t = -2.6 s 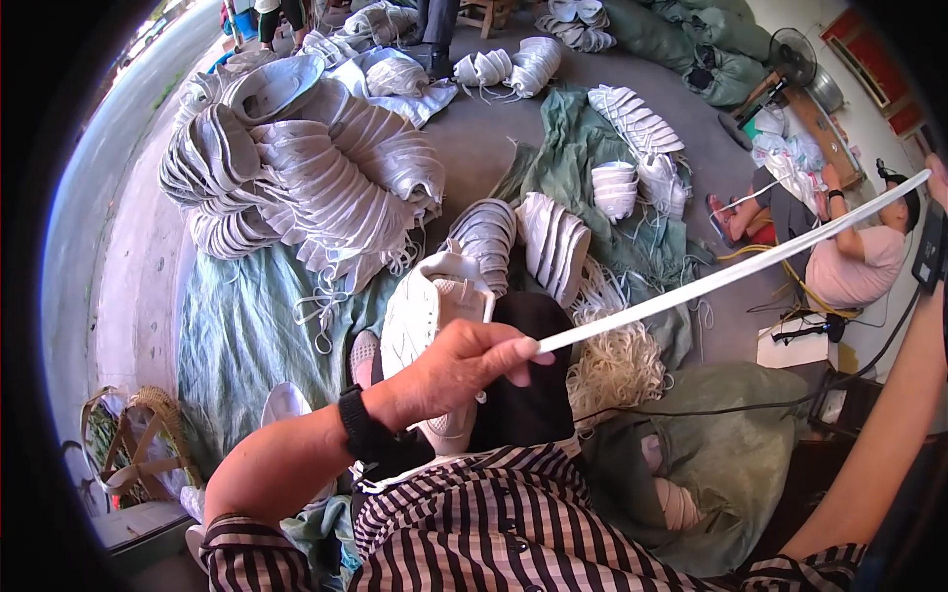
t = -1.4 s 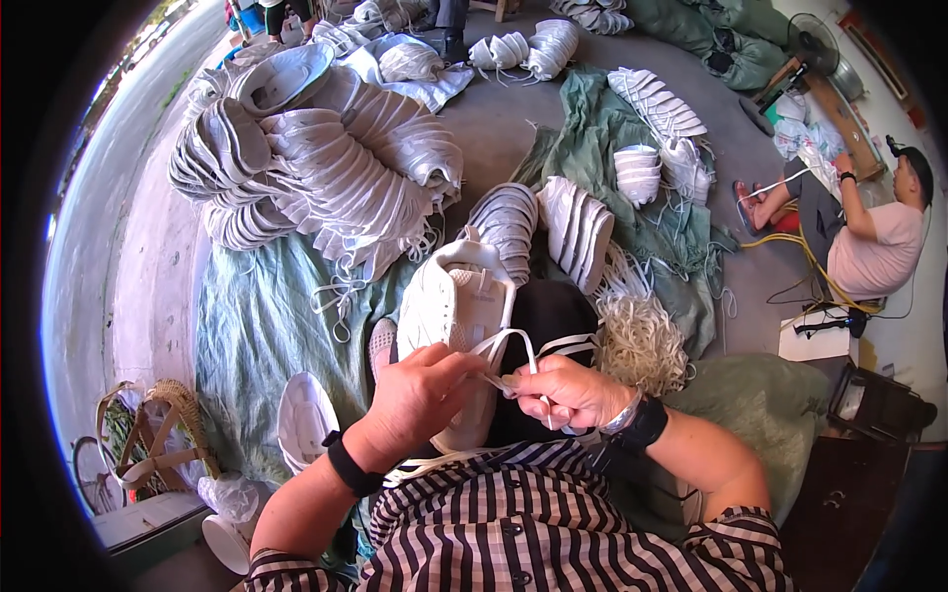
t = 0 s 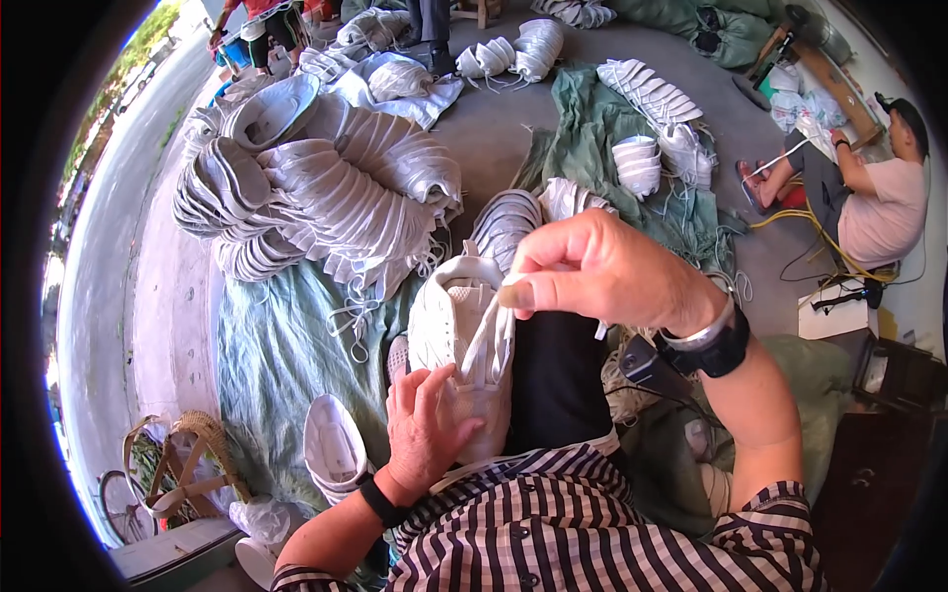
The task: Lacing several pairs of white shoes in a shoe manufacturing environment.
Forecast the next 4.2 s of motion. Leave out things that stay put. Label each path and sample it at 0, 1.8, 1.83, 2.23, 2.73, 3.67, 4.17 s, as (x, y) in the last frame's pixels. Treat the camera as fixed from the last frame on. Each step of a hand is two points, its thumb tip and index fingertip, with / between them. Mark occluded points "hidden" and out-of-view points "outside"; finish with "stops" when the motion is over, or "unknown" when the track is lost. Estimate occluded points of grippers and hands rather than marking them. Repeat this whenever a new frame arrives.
white shoelace: (492, 329) (473, 393) (476, 394) (473, 401) (471, 396) (467, 394) (487, 398)
left hand: (469, 422)/(449, 369) (391, 351)/(398, 351) (415, 354)/(421, 352) (419, 397)/(428, 398) (434, 389)/(433, 395) (435, 379)/(434, 390) (455, 385)/(454, 385)
right hand: (512, 294)/(535, 304) (543, 359)/(536, 351) (526, 375)/(517, 368) (515, 381)/(520, 378) (509, 394)/(517, 391) (506, 376)/(511, 375) (510, 392)/(518, 384)

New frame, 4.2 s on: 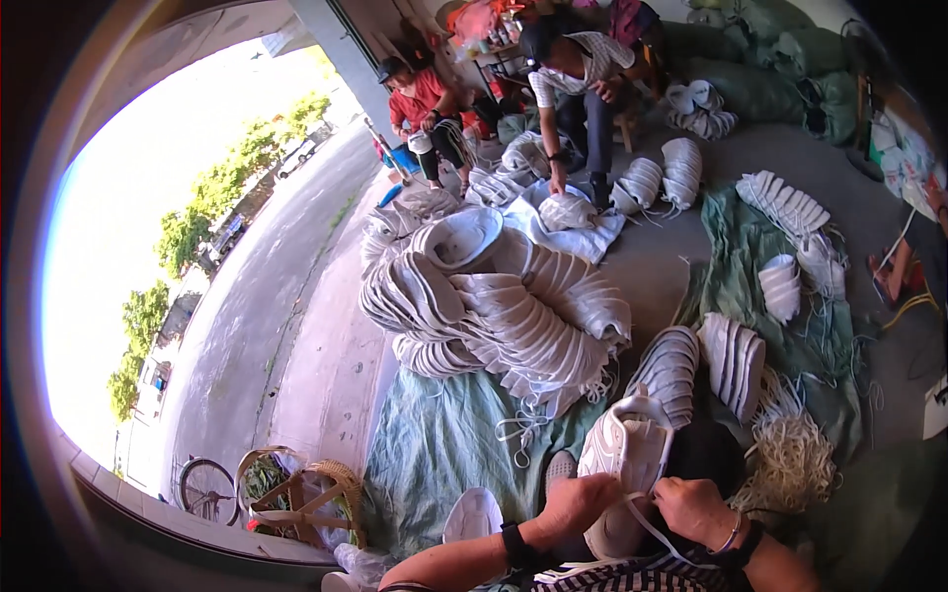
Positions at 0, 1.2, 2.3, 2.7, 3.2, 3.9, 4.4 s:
white shoelace: (634, 506) (629, 502) (623, 498) (628, 484) (628, 483) (643, 481) (649, 480)
left hand: (610, 493)/(609, 493) (645, 451)/(649, 444) (626, 471)/(628, 463) (451, 368)/(458, 374) (413, 414)/(415, 409) (610, 477)/(593, 483) (605, 496)/(620, 483)
right hand: (654, 503)/(662, 498) (666, 497)/(662, 484) (622, 502)/(624, 498) (744, 433)/(732, 457) (842, 390)/(834, 393) (691, 440)/(685, 456) (716, 437)/(703, 442)

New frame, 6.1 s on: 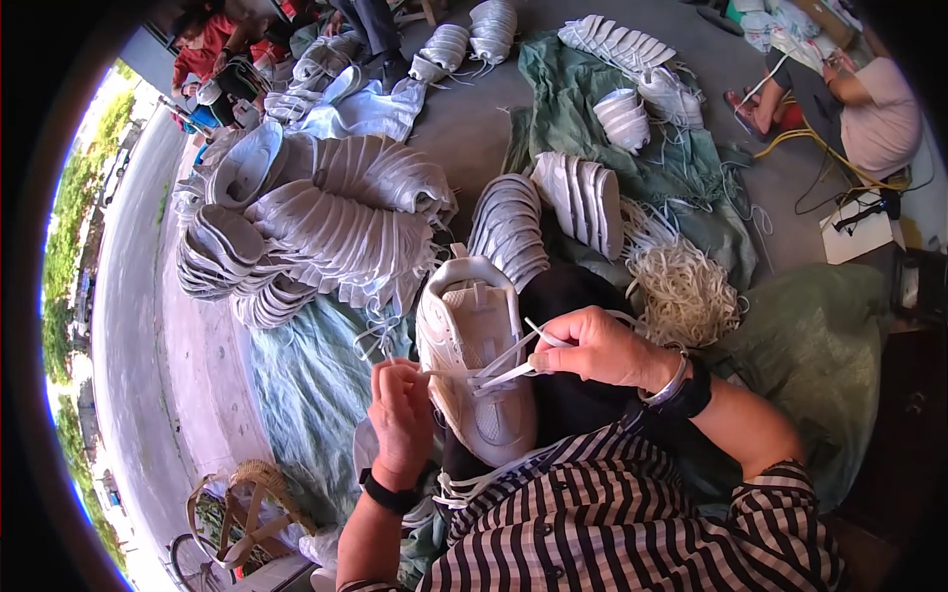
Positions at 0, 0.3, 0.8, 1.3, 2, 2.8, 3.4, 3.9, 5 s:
white sneaker upper: (477, 361) (477, 361) (477, 361) (477, 361) (477, 355) (478, 360) (477, 360) (476, 353) (491, 329)
white shoelace: (489, 374) (472, 368) (473, 378) (490, 373) (503, 384) (489, 381) (493, 382) (490, 380) (542, 368)
left hand: (420, 374)/(413, 378) (315, 353)/(311, 357) (345, 390)/(340, 395) (370, 380)/(365, 353) (475, 382)/(471, 380) (452, 389)/(450, 387) (453, 378)/(445, 381) (460, 376)/(456, 368) (522, 338)/(513, 335)
right hand: (538, 367)/(543, 367) (511, 365)/(520, 363) (578, 379)/(582, 382) (575, 322)/(577, 317) (535, 361)/(545, 357) (535, 359)/(533, 356) (535, 363)/(532, 359) (536, 364)/(534, 359) (545, 355)/(544, 350)

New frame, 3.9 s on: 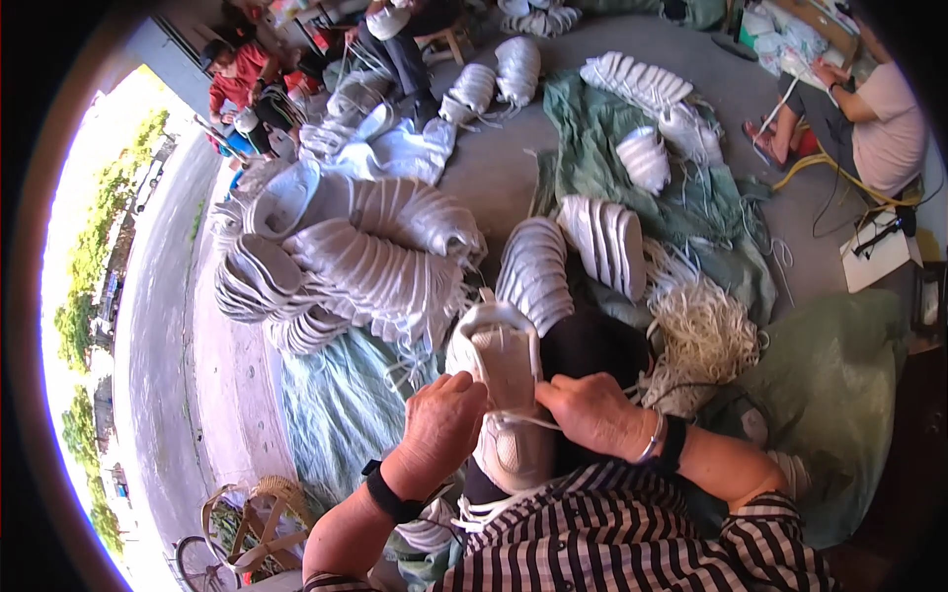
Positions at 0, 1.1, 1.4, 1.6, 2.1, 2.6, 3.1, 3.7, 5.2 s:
white sneaker upper: (501, 392) (516, 370) (521, 372) (520, 368) (530, 385) (516, 393) (506, 396) stops
white shoelace: (511, 417) (561, 408) (565, 410) (559, 406) (509, 415) (515, 399) (531, 409) (524, 404) (494, 405)
left hand: (484, 413)/(480, 406) (544, 380)/(536, 376) (548, 389)/(542, 388) (541, 390)/(541, 379) (484, 394)/(480, 386) (267, 408)/(273, 413) (501, 434)/(503, 417) (498, 419)/(492, 422) (290, 390)/(289, 382)
right hand: (554, 405)/(553, 400) (563, 396)/(563, 391) (568, 395)/(566, 382) (563, 394)/(564, 384) (519, 418)/(518, 419) (792, 250)/(786, 248) (561, 370)/(557, 373) (606, 321)/(603, 336) (540, 381)/(531, 372)

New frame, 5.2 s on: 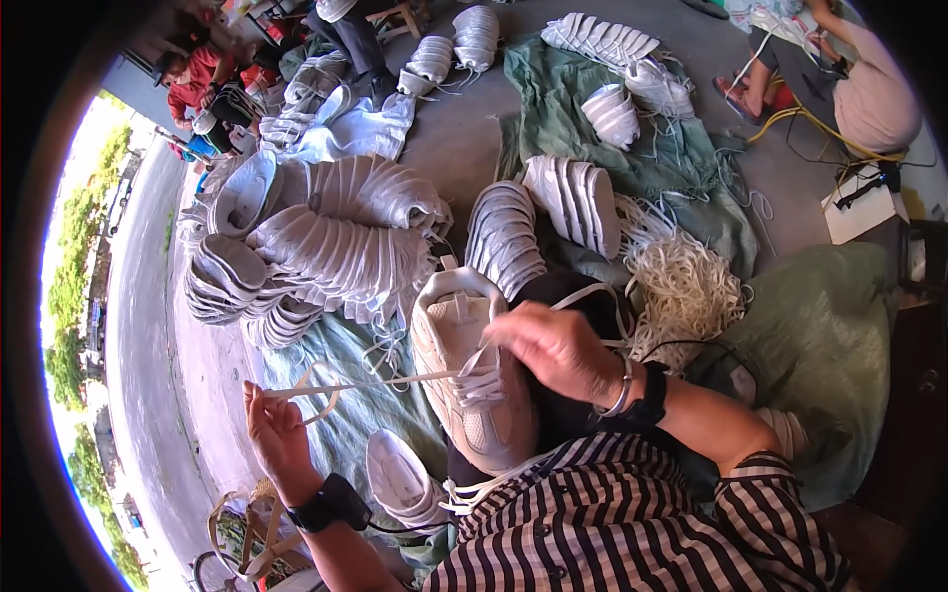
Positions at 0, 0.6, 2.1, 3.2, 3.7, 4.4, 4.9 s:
white shoelace: (462, 376) (483, 372) (476, 386) (478, 383) (484, 389) (477, 391) (478, 383)
left hand: (261, 384)/(258, 376) (351, 383)/(348, 363) (431, 393)/(432, 371) (441, 378)/(446, 350) (449, 387)/(453, 366) (457, 376)/(454, 368) (441, 362)/(445, 351)
right hand: (506, 347)/(496, 338) (628, 293)/(627, 295) (520, 355)/(519, 351) (517, 353)/(514, 346) (513, 358)/(510, 352) (499, 362)/(494, 349) (488, 302)/(488, 309)

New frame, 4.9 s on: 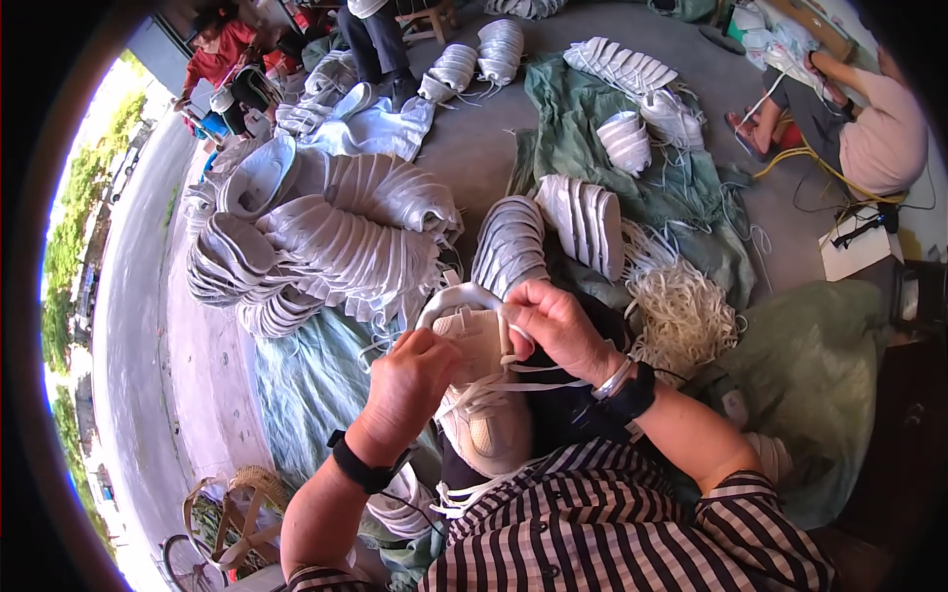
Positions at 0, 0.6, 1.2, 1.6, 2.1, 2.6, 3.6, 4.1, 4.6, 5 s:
white sneaker upper: (477, 380) (474, 380) (473, 376) (476, 376) (484, 377) (498, 372) stops
white shoelace: (489, 388) (492, 390) (508, 383) (512, 385) (505, 387) (499, 382) (489, 385) (495, 365) (496, 378) (507, 367)
left hand: (453, 365)/(459, 355) (457, 375)/(463, 369) (480, 374)/(488, 362) (492, 361)/(486, 355) (476, 366)/(477, 344) (470, 364)/(474, 353) (460, 358)/(496, 360) (274, 391)/(284, 377) (474, 404)/(457, 396) (464, 378)/(452, 375)
right hand: (506, 310)/(505, 317) (501, 324)/(493, 324) (514, 309)/(505, 308) (513, 323)/(512, 321) (515, 349)/(516, 345) (514, 357)/(513, 348) (507, 371)/(518, 366) (754, 254)/(747, 260) (528, 342)/(531, 333) (620, 282)/(622, 279)

